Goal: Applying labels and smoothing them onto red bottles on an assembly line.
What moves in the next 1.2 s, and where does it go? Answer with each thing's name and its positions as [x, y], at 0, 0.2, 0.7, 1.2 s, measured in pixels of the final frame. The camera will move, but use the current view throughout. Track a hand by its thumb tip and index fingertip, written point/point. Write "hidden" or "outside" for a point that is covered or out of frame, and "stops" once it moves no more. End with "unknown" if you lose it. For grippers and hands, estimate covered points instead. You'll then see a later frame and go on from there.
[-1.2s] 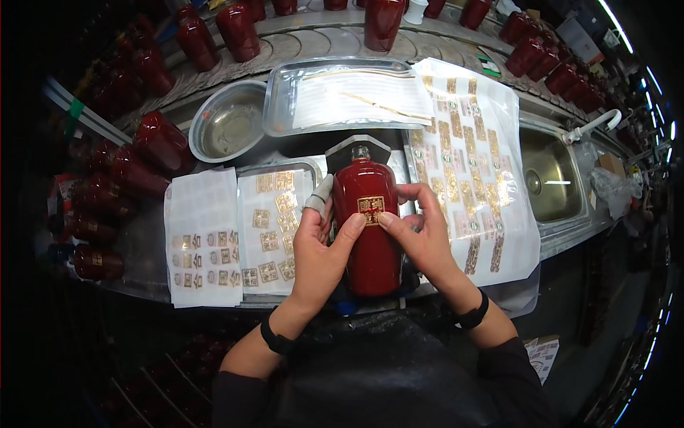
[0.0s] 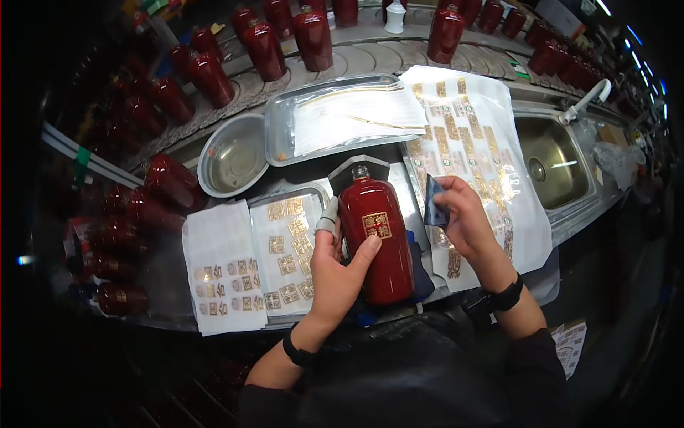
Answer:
dark blue squeegee: [435, 201] [417, 219] [400, 275] [378, 176]
left hand: [377, 240]/[344, 204] [374, 241]/[340, 205] [351, 240]/[337, 203] [324, 253]/[318, 217]
right hand: [439, 195]/[435, 181] [413, 228]/[420, 195] [410, 276]/[401, 269] [376, 191]/[372, 178]

